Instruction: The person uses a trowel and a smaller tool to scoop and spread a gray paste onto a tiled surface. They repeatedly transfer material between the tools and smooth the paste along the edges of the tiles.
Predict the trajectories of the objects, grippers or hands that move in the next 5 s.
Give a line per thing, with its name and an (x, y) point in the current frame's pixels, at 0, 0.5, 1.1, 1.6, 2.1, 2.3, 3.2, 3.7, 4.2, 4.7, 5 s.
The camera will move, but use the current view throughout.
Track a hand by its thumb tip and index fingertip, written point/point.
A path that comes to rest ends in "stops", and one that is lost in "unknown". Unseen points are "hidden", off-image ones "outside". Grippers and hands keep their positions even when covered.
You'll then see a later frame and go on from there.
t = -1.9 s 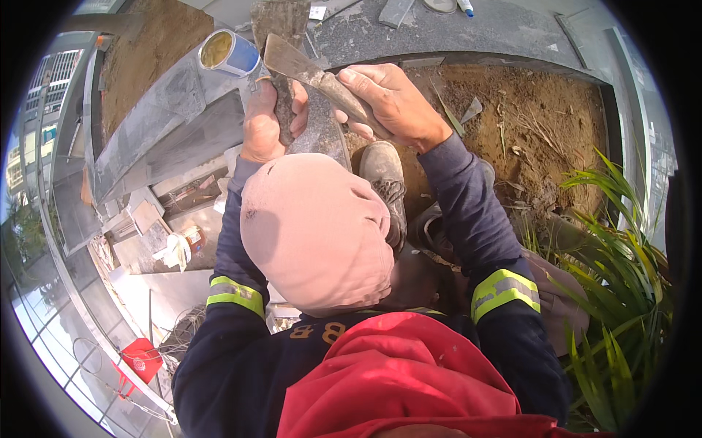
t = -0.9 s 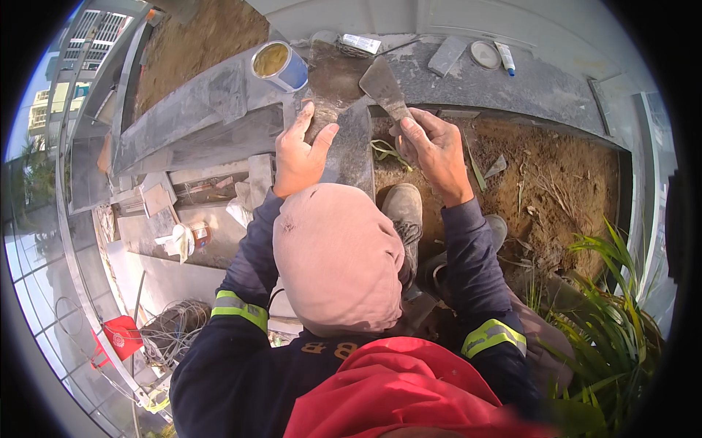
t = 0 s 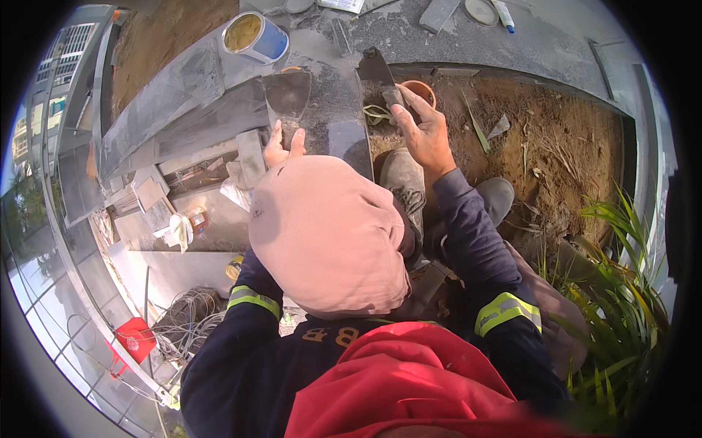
wide metal trowel: (287, 101) (314, 84) (285, 49) (282, 56) (274, 119) stops
narrow putty knife: (386, 88) (376, 70) (380, 55) (411, 52) (373, 112) (378, 99) (365, 100) (370, 103) (375, 104) (368, 101) (378, 111)
left hand: (299, 133)/(281, 124) (293, 130)/(280, 97) (280, 102)/(254, 74) (276, 110)/(249, 88) (290, 145)/(268, 139) (290, 143)/(272, 139) (288, 145)/(268, 141) (288, 145)/(271, 140) (290, 145)/(273, 139) stops
right hand: (393, 108)/(394, 89) (400, 99)/(388, 70) (413, 76)/(412, 51) (421, 75)/(429, 63) (381, 116)/(373, 120) (377, 107)/(371, 110) (369, 108)/(367, 108) (374, 108)/(377, 101) (378, 112)/(380, 106) (371, 109)/(373, 102) (381, 115)/(378, 111)

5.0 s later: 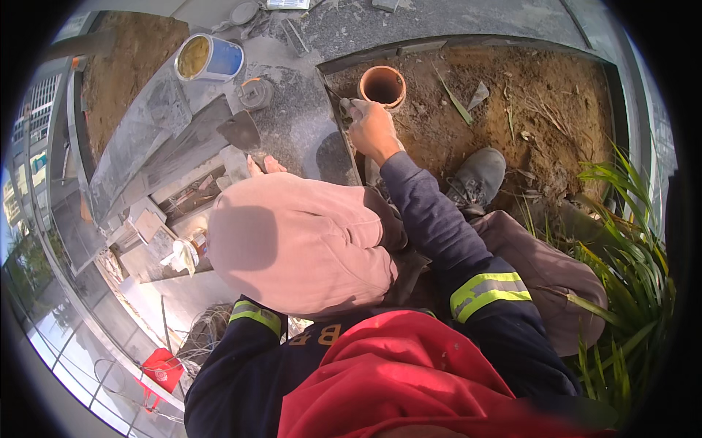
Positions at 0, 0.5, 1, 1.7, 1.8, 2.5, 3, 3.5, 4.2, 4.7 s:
wide metal trowel: (242, 135) (234, 86) (234, 81) (238, 138) stops
narrow putty knife: (347, 105) (316, 57) (304, 66) (340, 91) (336, 92) (333, 100) (336, 98) (334, 94) (344, 93) (336, 97)
left hand: (271, 155)/(254, 155) (245, 126)/(220, 112) (246, 127)/(216, 112) (262, 160)/(251, 158) (261, 159)/(253, 158) (260, 161)/(250, 162) stops
right hand: (351, 108)/(347, 105) (347, 80)/(337, 56) (333, 97)/(318, 76) (348, 99)/(342, 100) (343, 101)/(337, 100) (338, 104)/(337, 101) (336, 101)/(340, 95) stops

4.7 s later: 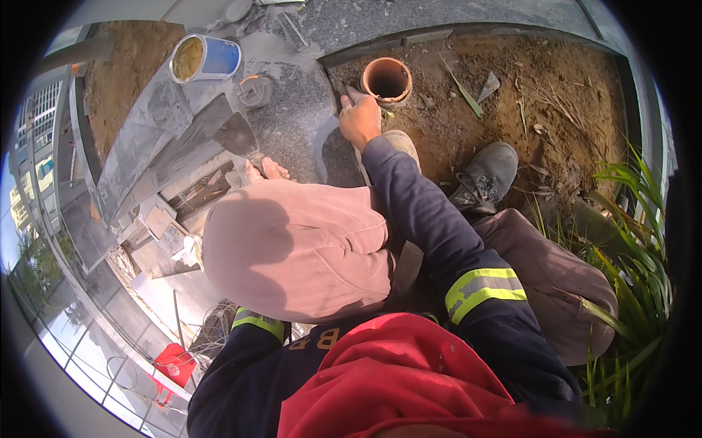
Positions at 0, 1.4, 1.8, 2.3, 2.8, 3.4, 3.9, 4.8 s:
wide metal trowel: (239, 138) (239, 135) (240, 137) (237, 139) (234, 141) outside (390, 38) hidden
narrow putty knife: (341, 91) (354, 97) (347, 94) (338, 94) (368, 57) hidden hidden hidden
left hand: (264, 158)/(252, 158) (266, 158)/(266, 164) (263, 160)/(265, 166) (265, 158)/(261, 161) (267, 160)/(257, 159) (325, 2)/outside (367, 76)/(350, 41) unknown
right hand: (342, 99)/(348, 91) (360, 99)/(356, 108) (347, 94)/(341, 105) (341, 93)/(330, 98) (378, 77)/(370, 65) unknown

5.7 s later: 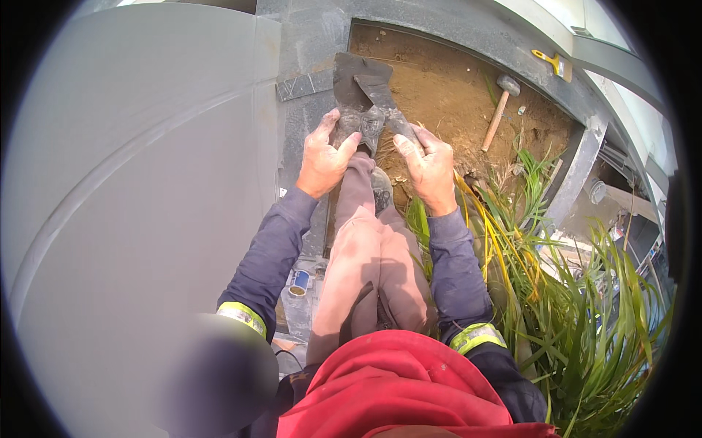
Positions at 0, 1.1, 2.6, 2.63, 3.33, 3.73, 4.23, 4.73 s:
wide metal trowel: (355, 92) (391, 61) (428, 63) (426, 61) (431, 69) (419, 77) (396, 61) (397, 57)
narrow putty knife: (388, 109) (431, 72) (451, 59) (449, 59) (453, 67) (466, 77) (460, 98) (441, 85)
left hand: (357, 136)/(339, 111) (392, 96)/(378, 79) (416, 73)/(419, 85) (416, 73)/(419, 85) (418, 80)/(422, 99) (405, 86)/(406, 101) (386, 81)/(377, 58) (390, 81)/(375, 68)
right hand: (397, 140)/(400, 127) (439, 93)/(437, 95) (463, 70)/(450, 79) (462, 70)/(449, 83) (464, 79)/(442, 83) (472, 90)/(448, 90) (462, 113)/(452, 113) (447, 106)/(451, 96)

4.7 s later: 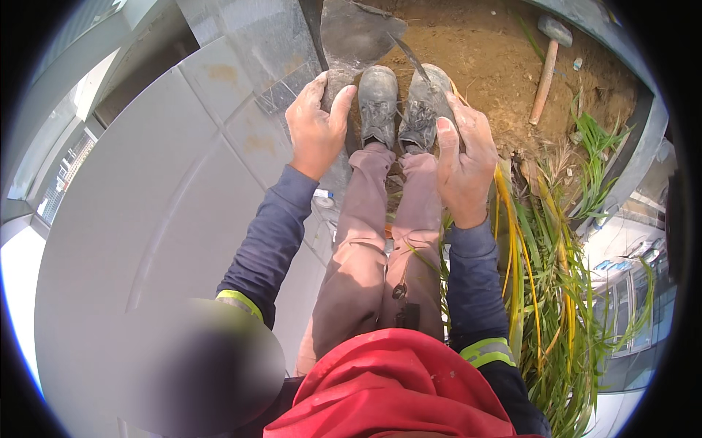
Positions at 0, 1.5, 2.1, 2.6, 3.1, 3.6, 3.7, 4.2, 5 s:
wide metal trowel: (353, 44) (349, 54) (349, 81) (336, 64) (349, 77) (247, 38) (240, 30) (239, 18) (241, 18)
narrow putty knife: (428, 79) (402, 60) (426, 57) (466, 55) (424, 55) (366, 39) (354, 36) (331, 21) (323, 16)
left hand: (352, 88)/(326, 73) (350, 104)/(332, 84) (329, 119)/(321, 94) (319, 106)/(307, 84) (330, 116)/(315, 91) (257, 57)/(248, 64) (256, 44)/(240, 53) (266, 31)/(253, 37) (267, 31)/(253, 39)
right hand: (441, 118)/(449, 95) (425, 80)/(408, 74) (454, 83)/(445, 53) (491, 88)/(483, 57) (460, 84)/(437, 56) (380, 48)/(367, 41) (366, 41)/(352, 38) (335, 27)/(331, 28) (322, 24)/(328, 16)

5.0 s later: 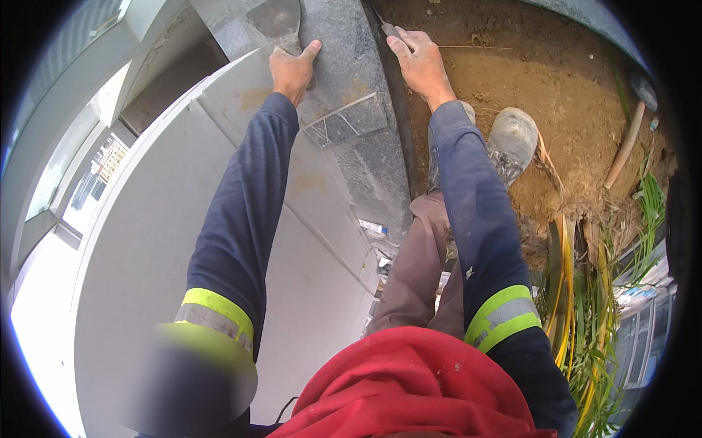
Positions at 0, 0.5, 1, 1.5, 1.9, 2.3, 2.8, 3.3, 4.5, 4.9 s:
wide metal trowel: (279, 24) (278, 23) (281, 22) (280, 23) (280, 22) (277, 22) (281, 23) (377, 76) (451, 95) (460, 103)
narrow putty knife: (388, 28) (403, 27) (391, 28) (390, 30) (391, 26) (409, 38) (415, 49) (537, 120) (552, 170) (536, 163)
left hand: (314, 43)/(296, 51) (313, 43)/(304, 53) (320, 42)/(300, 53) (317, 43)/(302, 54) (313, 41)/(300, 52) (315, 46)/(296, 54) (320, 43)/(299, 51) (393, 121)/(376, 104) (440, 153)/(412, 113) (447, 161)/(423, 132)
right hand: (389, 40)/(394, 28) (406, 35)/(410, 28) (393, 37)/(401, 28) (391, 39)/(395, 35) (393, 37)/(399, 27) (416, 47)/(416, 41) (422, 53)/(422, 47) (556, 151)/(531, 127) (548, 215)/(573, 191) (532, 214)/(549, 178)

